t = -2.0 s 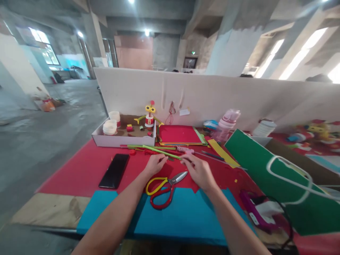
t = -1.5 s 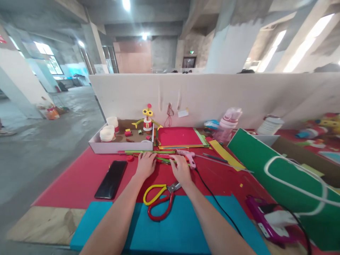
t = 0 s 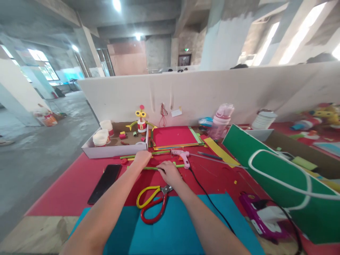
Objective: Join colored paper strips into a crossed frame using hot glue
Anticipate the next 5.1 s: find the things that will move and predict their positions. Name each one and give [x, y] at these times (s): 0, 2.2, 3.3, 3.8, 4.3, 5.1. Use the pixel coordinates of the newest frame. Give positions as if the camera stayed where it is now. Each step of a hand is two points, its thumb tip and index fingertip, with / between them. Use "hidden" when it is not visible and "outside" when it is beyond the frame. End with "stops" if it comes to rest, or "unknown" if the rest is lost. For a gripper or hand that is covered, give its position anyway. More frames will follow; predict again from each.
yellow paper strip: hidden [181, 162] [178, 163] [179, 162] [191, 159] hidden
red paper strip: hidden hidden [156, 159] [154, 160] [163, 157] [157, 170]
right hand: [159, 168]/[156, 168] [174, 153]/[177, 158] [170, 155]/[173, 159] [170, 154]/[173, 159] [186, 149]/[186, 154] unknown

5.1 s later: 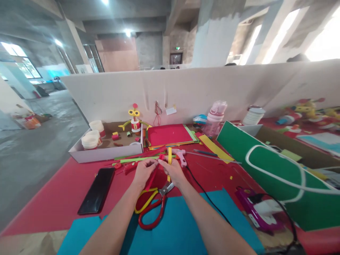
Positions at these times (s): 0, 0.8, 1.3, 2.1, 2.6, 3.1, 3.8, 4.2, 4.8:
short green paper strip: [127, 157] [127, 157] [127, 157] [136, 157] [134, 158] [137, 157] [150, 163] [159, 168] [148, 175]
red paper strip: [154, 172] [160, 166] [160, 173] [155, 175] [155, 174] [155, 174] hidden hidden hidden
left hand: [159, 163]/[158, 164] [162, 166]/[160, 168] [147, 162]/[146, 158] [127, 158]/[128, 160] [122, 158]/[126, 160] [126, 158]/[127, 160] [152, 157]/[151, 160] [161, 164]/[160, 169] [158, 166]/[156, 169]

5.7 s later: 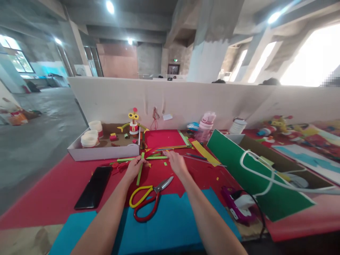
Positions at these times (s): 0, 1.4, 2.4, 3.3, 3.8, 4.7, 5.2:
short green paper strip: [140, 169] [140, 171] [139, 169] [143, 174] stops
pink hot glue gun: hidden [175, 150] [167, 158] [172, 160] [173, 159] [165, 158] [164, 158]
left hand: [146, 158]/[146, 163] [148, 161]/[148, 164] [145, 158]/[146, 162] [152, 162]/[149, 166] [151, 165]/[149, 166] stops

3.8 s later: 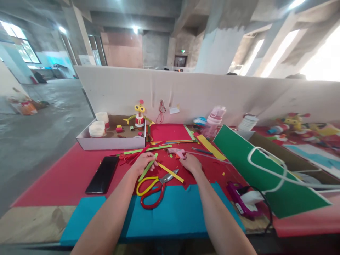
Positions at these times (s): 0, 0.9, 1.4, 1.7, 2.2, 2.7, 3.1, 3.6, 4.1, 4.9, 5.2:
pink hot glue gun: [178, 152] [172, 150] [171, 151] [171, 151] [171, 151] [171, 151] [171, 151] [171, 151] [174, 150] [171, 150] [170, 150]
right hand: [181, 159]/[184, 160] [172, 156]/[172, 157] [172, 157]/[172, 159] [172, 157]/[172, 159] [172, 157]/[172, 159] [173, 157]/[173, 159] [172, 157]/[172, 159] [173, 157]/[173, 159] [175, 155]/[176, 158] [173, 157]/[172, 159] [172, 157]/[172, 159]

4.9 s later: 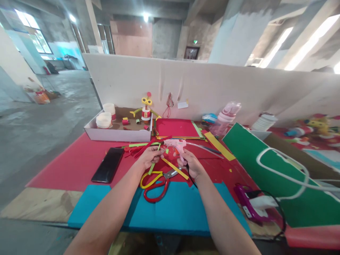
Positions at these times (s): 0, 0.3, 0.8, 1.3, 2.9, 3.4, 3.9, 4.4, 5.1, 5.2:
short green paper strip: [155, 160] [155, 160] [154, 160] [152, 158] hidden [153, 158] [157, 159] [158, 161] [160, 165] [160, 165]
yellow paper strip: [175, 168] [175, 168] [175, 168] [175, 168] [175, 168] [167, 159] [182, 157] [177, 152] [172, 151] [172, 151]
pink hot glue gun: [177, 145] [176, 146] [176, 146] [184, 142] [188, 149] stops
right hand: [180, 153]/[179, 154] [179, 153]/[178, 154] [178, 153]/[178, 155] [181, 145]/[182, 148] [142, 138]/[140, 140] [168, 162]/[169, 160] [174, 148]/[174, 149] [172, 148]/[173, 151] [169, 151]/[171, 154] [169, 151]/[172, 154]

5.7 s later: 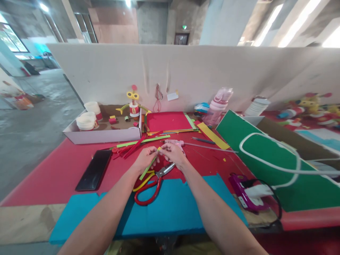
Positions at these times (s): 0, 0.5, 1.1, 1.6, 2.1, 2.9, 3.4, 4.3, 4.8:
short green paper strip: [150, 164] [150, 165] [151, 167] [149, 150] [168, 163] [167, 138] [174, 145] [175, 145] [172, 143]
yellow paper strip: [160, 149] [160, 150] [160, 152] [150, 124] [172, 139] [147, 128] [151, 135] [154, 133] [151, 132]
left hand: [161, 151]/[160, 155] [162, 151]/[161, 155] [160, 153]/[159, 155] [140, 137]/[139, 140] [159, 147]/[157, 150] [152, 144]/[150, 145] [154, 145]/[153, 147] [156, 146]/[155, 147] [157, 147]/[155, 149]
right hand: [158, 149]/[161, 150] [159, 149]/[161, 150] [158, 153]/[161, 154] [167, 141]/[166, 140] [159, 147]/[160, 147] [159, 148]/[158, 145] [157, 150]/[158, 149] stops

